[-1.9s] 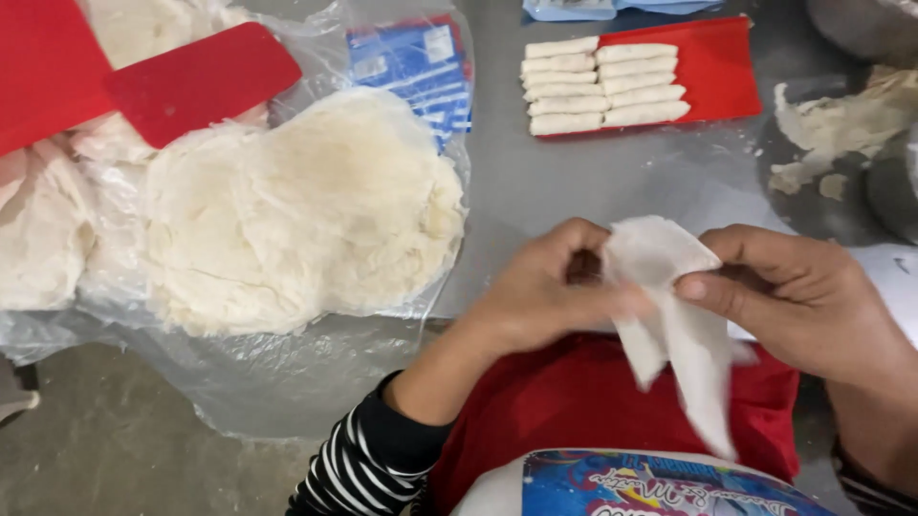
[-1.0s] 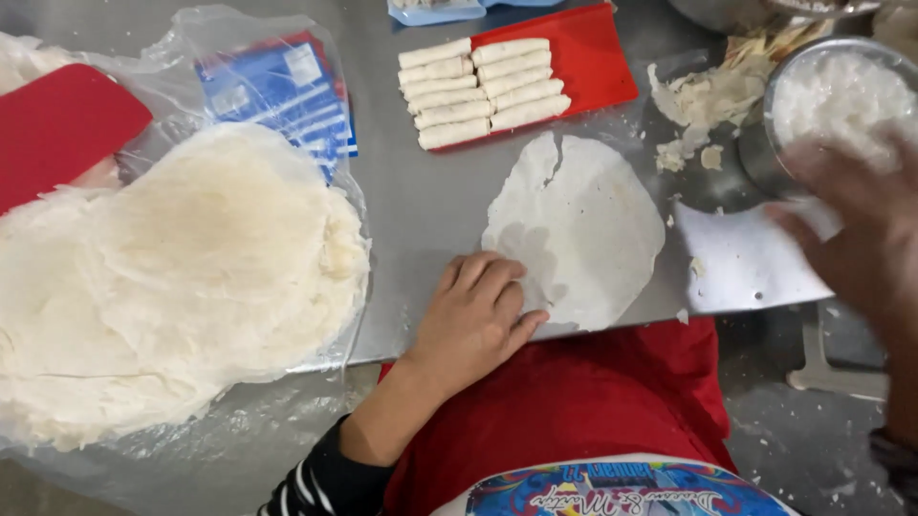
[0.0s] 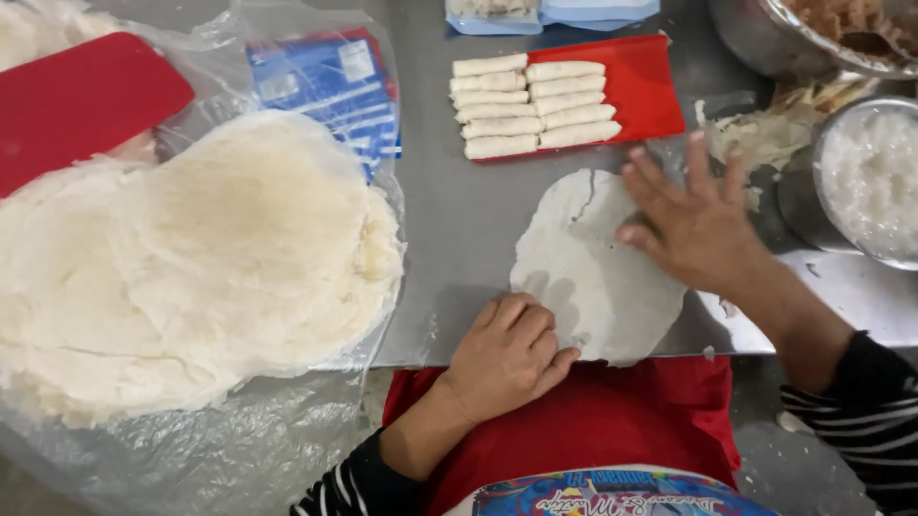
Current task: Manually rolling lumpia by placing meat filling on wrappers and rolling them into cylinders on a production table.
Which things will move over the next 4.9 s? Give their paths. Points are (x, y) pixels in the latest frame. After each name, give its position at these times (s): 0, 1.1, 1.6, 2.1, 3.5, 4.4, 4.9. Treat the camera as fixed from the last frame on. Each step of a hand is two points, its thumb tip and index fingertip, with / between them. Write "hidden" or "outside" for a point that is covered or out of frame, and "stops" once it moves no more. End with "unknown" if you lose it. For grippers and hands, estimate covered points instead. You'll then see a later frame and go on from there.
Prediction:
torn lumpia wrapper: (598, 267) (607, 271) (607, 271) (607, 271) (607, 271) (616, 245) (635, 259)
metal fork: (882, 50) hidden outside (682, 280) hidden hidden hidden
portion of meat filling: hidden hidden (853, 42) (612, 298) (605, 300) (611, 278) hidden
left hand: (577, 347)/(542, 347) (574, 335)/(556, 315) (565, 330)/(554, 307) (618, 325)/(627, 267) (564, 327)/(562, 321) (553, 287)/(564, 264) (557, 281)/(572, 274)
right hand: (608, 244)/(613, 176) outside outside (774, 284)/(739, 264) (820, 156)/(783, 139) (663, 306)/(651, 278) (748, 275)/(729, 308)

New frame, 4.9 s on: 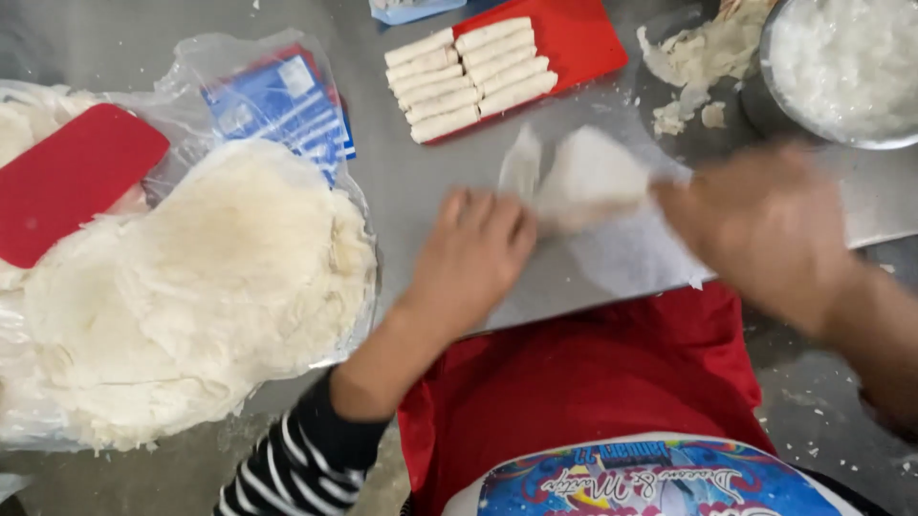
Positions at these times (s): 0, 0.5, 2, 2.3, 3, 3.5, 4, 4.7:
torn lumpia wrapper: (581, 186) (544, 231) (562, 208) (563, 215) (580, 184) (575, 152) (583, 160) (617, 220)
red plastic tray: (514, 69) (514, 69) (514, 69) (514, 69) (514, 69) (514, 69) (510, 51) (530, 160)
batch of rolled lumpia: (468, 79) (468, 79) (468, 79) (468, 79) (468, 79) (468, 79) (463, 68) (483, 171)
left hand: (507, 225)/(520, 215) (492, 288)/(507, 263) (603, 312)/(587, 241) (579, 312)/(586, 267) (569, 215)/(566, 175) (568, 180)/(550, 124) (538, 100)/(529, 57) (578, 201)/(526, 116)
right hand: (700, 176)/(688, 214) (599, 267)/(560, 248) (605, 245)/(597, 185) (587, 272)/(586, 264) (588, 186)/(601, 179) (585, 130)/(595, 114) (611, 154)/(603, 151) (642, 236)/(636, 209)

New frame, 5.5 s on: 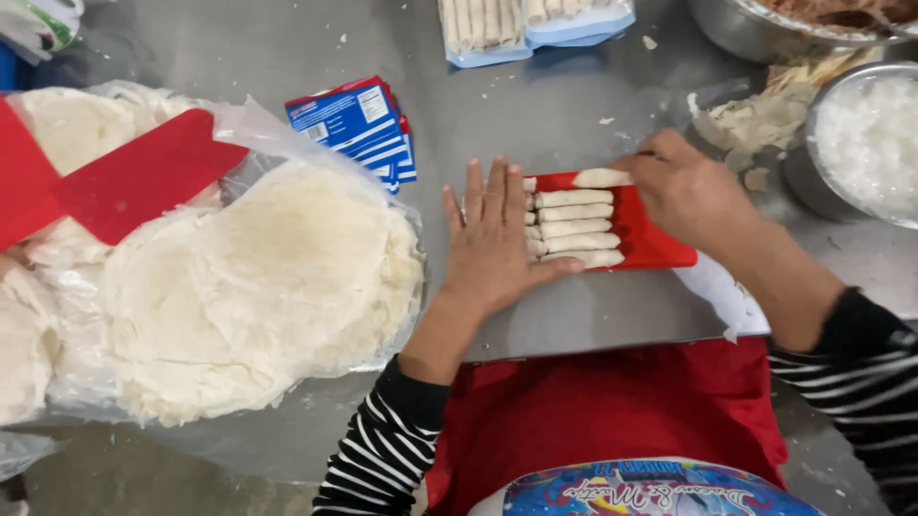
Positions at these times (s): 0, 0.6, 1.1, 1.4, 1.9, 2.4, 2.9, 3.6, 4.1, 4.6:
torn lumpia wrapper: (604, 178) (567, 183) (567, 183) (567, 183) (567, 183) (567, 183) hidden hidden hidden hidden
red plastic tray: (581, 221) (579, 224) (569, 221) (569, 221) (569, 221) (569, 221) (653, 259) (698, 286) (672, 303) (676, 314)
batch of rolled lumpia: (542, 226) (538, 226) (527, 225) (527, 225) (527, 225) (527, 225) (600, 245) (642, 267) (619, 289) (623, 304)
blue printed lumpia bag: (341, 115) (344, 114) (415, 73) (621, 270) (545, 354) (444, 332) (425, 197) (441, 196) (468, 205) (450, 220)
left hand: (586, 280)/(523, 175) (369, 122)/(362, 116) (421, 132)/(433, 121) (612, 322)/(602, 273) (514, 327)/(474, 357) (372, 289)/(348, 290) (523, 242)/(495, 228) (516, 235)/(470, 225) (457, 282)/(469, 279) (500, 256)/(495, 264)
right hand: (634, 183)/(619, 169) (677, 203)/(671, 172) (682, 217)/(632, 179) (634, 280)/(631, 267) (585, 356)/(599, 364) (531, 330)/(532, 265) (596, 304)/(593, 188) (660, 321)/(656, 206) (646, 345)/(632, 236) (652, 368)/(623, 256)

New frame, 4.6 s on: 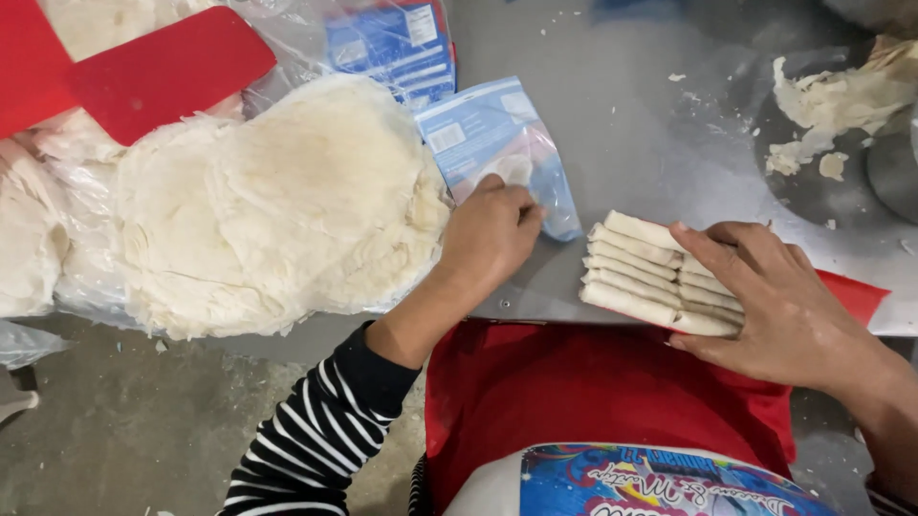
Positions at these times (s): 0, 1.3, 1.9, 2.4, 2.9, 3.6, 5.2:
red plastic tray: (734, 294) (766, 307) (708, 318) (726, 287) (716, 241) (649, 273) (887, 15)
batch of rolled lumpia: (674, 277) (707, 285) (646, 309) (674, 260) (675, 231) (623, 268) (770, 223)
blue printed lumpia bag: (498, 161) (522, 161) (539, 168) (524, 196) (522, 193) (543, 254) (732, 223)
left hand: (539, 210)/(532, 219) (547, 208)/(536, 219) (541, 258)/(556, 237) (596, 277)/(597, 212) (671, 234)/(651, 149) (579, 353)/(617, 200) (677, 247)/(737, 200)
right hand: (683, 349)/(678, 226) (705, 355)/(713, 236) (659, 378)/(650, 263) (669, 330)/(686, 213) (672, 337)/(707, 180) (680, 336)/(699, 230) outside

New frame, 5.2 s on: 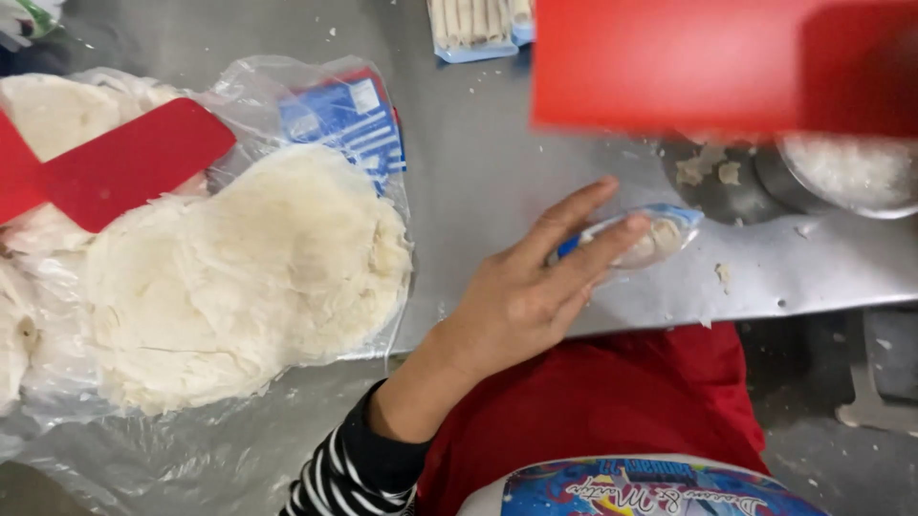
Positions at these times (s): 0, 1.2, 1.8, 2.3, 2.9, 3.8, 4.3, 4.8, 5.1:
red plastic tray: (732, 60) (597, 183) (606, 172) (596, 181) (510, 110) stops
batch of rolled lumpia: (648, 238) (414, 14) outside outside outside outside hidden hidden hidden
blue printed lumpia bag: (628, 241) (407, 18) outside (468, 17) (468, 17) (468, 17) (468, 17) hidden hidden
round lumpia wrapper: hidden hidden hidden hidden (296, 243) (269, 231) (287, 195) (572, 245) (575, 247)
left hand: (600, 265)/(627, 222) outside (499, 15)/(462, 14) (362, 194)/(353, 170) (367, 302)/(346, 272) (291, 245)/(293, 241) (250, 232)/(261, 230) (489, 201)/(491, 208) (496, 261)/(466, 217)
right hand: (793, 145)/(912, 47) (618, 315)/(636, 258) (625, 293)/(642, 252) (608, 246)/(616, 206) (537, 196)/(547, 150) (551, 226)/(562, 195) (584, 237)/(588, 212) (712, 236)/(625, 247) (667, 263)/(635, 263)

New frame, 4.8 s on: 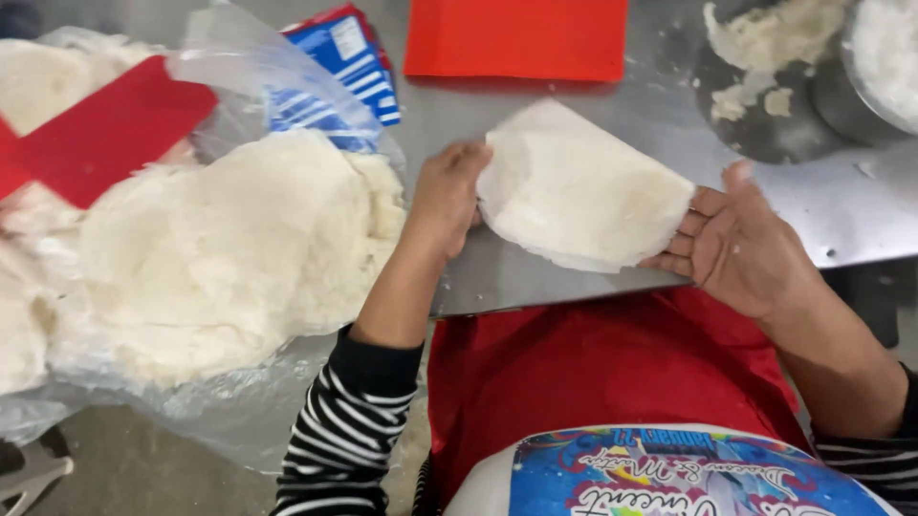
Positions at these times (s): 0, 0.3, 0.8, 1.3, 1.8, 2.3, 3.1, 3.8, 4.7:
round lumpia wrapper: (581, 189) (585, 192) (583, 144) (568, 176) (571, 174) (571, 176) (577, 189) (552, 198) (571, 195)
left hand: (487, 144)/(491, 152) (499, 211)/(467, 165) (515, 237)/(491, 180) (607, 239)/(615, 194) (625, 213)/(635, 171) (622, 197)/(632, 163) (487, 263)/(477, 230) (516, 260)/(500, 233) (524, 264)/(515, 235)
right hand: (742, 170)/(642, 189) (688, 204)/(653, 206) (695, 140)/(678, 101) (638, 229)/(647, 230) (647, 218)/(646, 233) (642, 216)/(632, 230) (611, 266)/(599, 251) (545, 254)/(531, 243) (568, 235)/(561, 228)

